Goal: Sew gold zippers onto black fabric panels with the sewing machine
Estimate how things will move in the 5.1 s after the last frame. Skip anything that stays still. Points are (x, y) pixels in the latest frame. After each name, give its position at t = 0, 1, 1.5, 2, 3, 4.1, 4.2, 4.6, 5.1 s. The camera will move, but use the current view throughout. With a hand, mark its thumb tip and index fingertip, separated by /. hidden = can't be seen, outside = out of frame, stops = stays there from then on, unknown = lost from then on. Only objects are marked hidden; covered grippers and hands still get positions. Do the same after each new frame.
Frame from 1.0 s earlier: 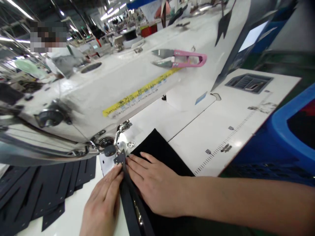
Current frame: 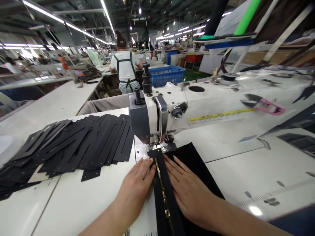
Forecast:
black fabric panel with gold zipper: (176, 190) (169, 171) (172, 176) (172, 171) (178, 168) (171, 153) (171, 154) (168, 156) (169, 154)
left hand: (150, 176)/(158, 168) (150, 164)/(156, 157) (150, 163)/(157, 156) (150, 160)/(157, 155) (151, 169)/(158, 164) (146, 167)/(154, 154) (145, 170)/(155, 155) (151, 169)/(159, 160) (152, 170)/(158, 161)
right hand: (172, 186)/(156, 167) (169, 173)/(154, 157) (168, 172)/(154, 157) (170, 176)/(157, 165) (175, 214)/(163, 204) (161, 161)/(159, 153) (159, 159)/(156, 156) (160, 152)/(160, 154) (164, 157)/(161, 155)

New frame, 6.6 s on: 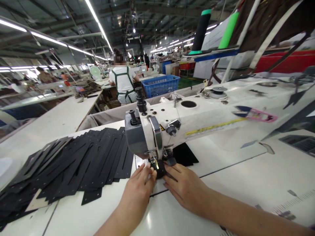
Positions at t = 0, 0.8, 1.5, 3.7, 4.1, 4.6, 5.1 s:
black fabric panel with gold zipper: (171, 158) (166, 156) (166, 155) (187, 179) (182, 170) (184, 172) (183, 174)
left hand: (151, 180)/(158, 174) (153, 172)/(156, 169) (153, 168)/(155, 170) (163, 186)/(166, 183) (148, 165)/(150, 167) (153, 173)/(156, 172) (154, 172)/(157, 170)
right hand: (165, 182)/(160, 178) (163, 172)/(159, 171) (162, 172)/(156, 170) (180, 144)/(180, 142) (159, 179)/(161, 169) (161, 176)/(161, 174) (164, 169)/(157, 166)

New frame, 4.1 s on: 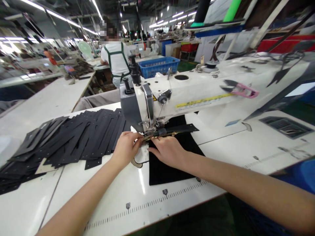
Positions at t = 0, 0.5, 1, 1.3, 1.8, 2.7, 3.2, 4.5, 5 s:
black fabric panel with gold zipper: (171, 142) (173, 144) (172, 146) (172, 146) (172, 145) (170, 144) (163, 167) (172, 166) (174, 165)
left hand: (141, 139)/(144, 141) (146, 146)/(148, 145) (146, 144)/(149, 143) (146, 144)/(149, 142) (144, 143)/(149, 142) (144, 143)/(147, 144) (141, 164)/(147, 159) (145, 175)/(149, 181) (148, 157)/(153, 152)
right hand: (150, 150)/(153, 143) (152, 146)/(153, 146) (156, 142)/(150, 140) (155, 141)/(149, 140) (156, 140)/(151, 141) (160, 148)/(160, 134) (181, 194)/(168, 174) unknown

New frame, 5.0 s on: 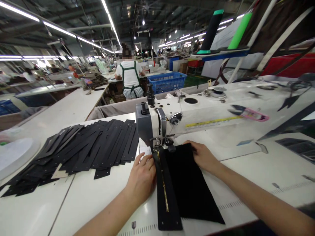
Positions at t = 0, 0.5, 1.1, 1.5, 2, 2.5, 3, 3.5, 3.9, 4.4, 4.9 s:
black fabric panel with gold zipper: (183, 184) (184, 180) (182, 184) (183, 184) (182, 178) (181, 178) (178, 175) (181, 173) (181, 174) (180, 175) (175, 166)
left hand: (156, 171)/(161, 167) (155, 171)/(159, 168) (154, 165)/(160, 160) (155, 165)/(163, 161) (155, 163)/(161, 159) (156, 166)/(161, 162) (155, 167)/(161, 162) (157, 174)/(163, 171) (158, 179)/(164, 173) (157, 178)/(164, 172) (157, 171)/(163, 167)
right hand: (188, 151)/(181, 148) (182, 142)/(183, 143) (165, 162)/(159, 154) (165, 162)/(160, 154) (165, 159)/(159, 152) (166, 164)/(160, 155) (164, 174)/(162, 166) (172, 191)/(163, 180) (172, 220)/(167, 199) (168, 174)/(161, 161) (166, 163)/(159, 153)

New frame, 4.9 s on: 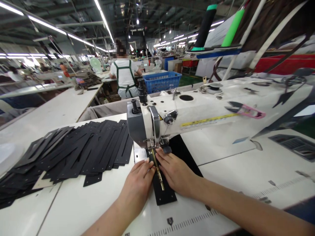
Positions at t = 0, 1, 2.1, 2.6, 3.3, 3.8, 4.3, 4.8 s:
black fabric panel with gold zipper: (171, 168) (164, 159) (168, 158) (169, 157) (168, 150) (167, 152) (165, 149) (165, 145)
left hand: (152, 174)/(158, 169) (145, 168)/(153, 163) (149, 169)/(157, 163) (149, 175)/(155, 172) (147, 166)/(153, 161) (148, 168)/(153, 166) (149, 161)/(152, 159) (148, 157)/(151, 158)
right hand: (162, 166)/(154, 155) (157, 164)/(152, 160) (158, 146)/(160, 149) (159, 181)/(154, 170) (159, 167)/(152, 159) (159, 165)/(154, 158) (159, 158)/(154, 156) (157, 156)/(154, 157)

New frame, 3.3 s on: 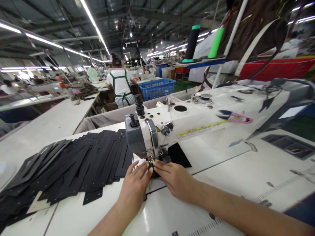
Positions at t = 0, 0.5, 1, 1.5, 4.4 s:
black fabric panel with gold zipper: (168, 159) (168, 161) (166, 157) (165, 154) (181, 173)
left hand: (148, 177)/(154, 171) (150, 180)/(155, 177) (150, 172)/(153, 170) (149, 168)/(152, 168) (161, 188)/(165, 184)
right hand: (161, 177)/(153, 170) (161, 175)/(155, 168) (160, 167)/(155, 166) (158, 165)/(155, 167) (177, 143)/(178, 143)

